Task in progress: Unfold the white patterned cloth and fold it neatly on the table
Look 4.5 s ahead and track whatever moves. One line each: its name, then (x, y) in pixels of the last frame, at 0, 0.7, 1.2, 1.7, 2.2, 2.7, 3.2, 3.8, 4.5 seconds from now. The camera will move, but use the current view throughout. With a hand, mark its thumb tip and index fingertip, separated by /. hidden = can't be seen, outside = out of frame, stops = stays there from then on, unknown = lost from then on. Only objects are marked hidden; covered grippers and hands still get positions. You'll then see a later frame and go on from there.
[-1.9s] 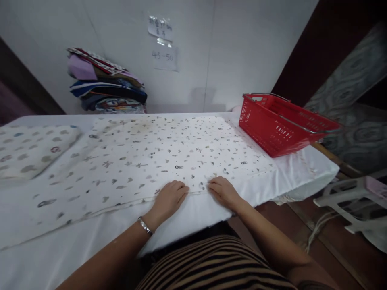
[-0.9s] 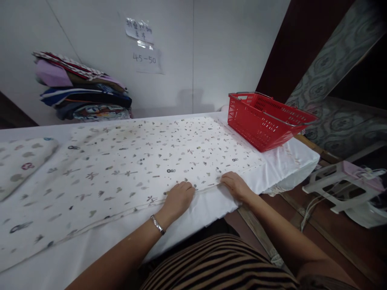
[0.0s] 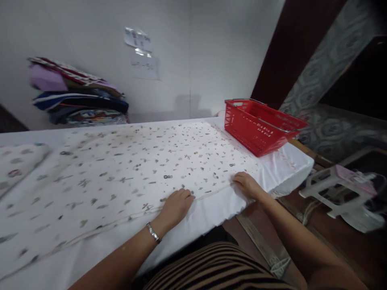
large white cloth with small printed motifs: (134, 163) (166, 166) (166, 163) (164, 163) (165, 162) (162, 167) (153, 167) (156, 163) (149, 166)
left hand: (191, 200)/(193, 202) (128, 223)/(132, 221) (132, 216)/(133, 219) (129, 224)/(128, 229) (110, 229)/(119, 226) (108, 241)/(114, 238) outside/(13, 289) outside outside
right hand: (237, 182)/(232, 183) (198, 205)/(194, 202) (172, 208)/(172, 210) (171, 210)/(170, 213) (178, 208)/(171, 213) (164, 219)/(156, 221) (124, 231)/(116, 237) (106, 238)/(101, 243) (99, 253)/(88, 264)

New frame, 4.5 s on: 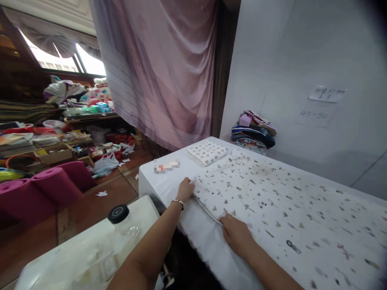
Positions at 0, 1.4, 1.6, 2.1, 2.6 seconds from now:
large white cloth with small printed motifs: (290, 208) (251, 181) (252, 183) stops
right hand: (228, 228)/(220, 227) (199, 180)/(198, 180) (196, 183)/(196, 184) (201, 182)/(201, 184) (198, 183)/(195, 185)

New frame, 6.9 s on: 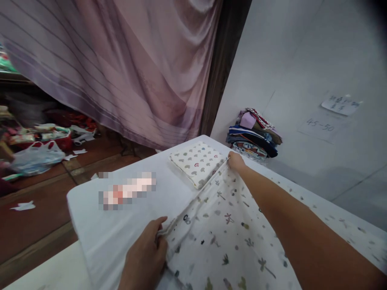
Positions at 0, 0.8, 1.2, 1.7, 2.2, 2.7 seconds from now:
large white cloth with small printed motifs: (296, 208) (318, 239) (331, 272) (331, 285) (337, 276) (333, 252)
left hand: (157, 235)/(164, 218) (168, 266)/(178, 269) (168, 261)/(179, 263) (166, 252)/(176, 252) (164, 248)/(173, 246) (160, 238)/(166, 232)
right hand: (231, 161)/(228, 159) (250, 186)/(245, 184) (237, 196)/(232, 194) (236, 199)/(229, 199) (232, 213)/(226, 211) (227, 186)/(223, 184)

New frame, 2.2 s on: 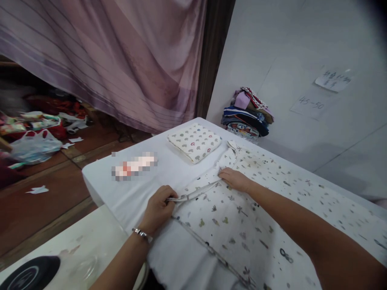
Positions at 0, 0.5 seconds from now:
large white cloth with small printed motifs: (290, 208) (290, 194)
left hand: (169, 202)/(176, 200) (165, 196)/(169, 192)
right hand: (223, 179)/(218, 178) (218, 159)/(215, 158)

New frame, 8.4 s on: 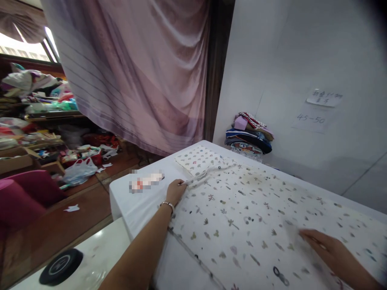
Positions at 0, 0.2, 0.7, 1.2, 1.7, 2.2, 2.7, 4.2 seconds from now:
large white cloth with small printed motifs: (284, 219) (280, 210) (267, 194) (267, 192) (267, 190) (270, 197) (270, 196) (283, 220)
left hand: (184, 186)/(185, 185) (184, 187)/(186, 186) (183, 187)/(186, 187) (183, 186)/(185, 186) (183, 185)/(185, 184) (183, 186)/(184, 186) (202, 168)/(200, 170) (200, 169)/(200, 171)
right hand: (303, 237)/(299, 236) (232, 187)/(229, 187) (206, 174)/(205, 177) (206, 175)/(205, 178) (205, 167)/(203, 167) (202, 169)/(199, 169) (203, 169)/(201, 168) (244, 175)/(243, 175)

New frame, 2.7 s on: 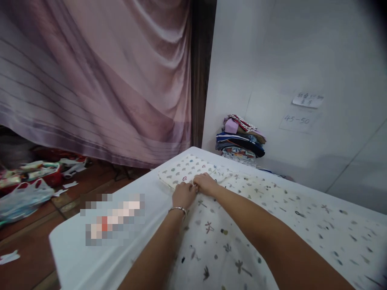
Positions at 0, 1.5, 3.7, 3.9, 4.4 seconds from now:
large white cloth with small printed motifs: (284, 219) (307, 252) (277, 203) (280, 203) (287, 217)
right hand: (197, 187)/(194, 185) (246, 188)/(244, 188) (218, 157)/(217, 155) (221, 158)/(221, 156) (217, 181)/(217, 176)

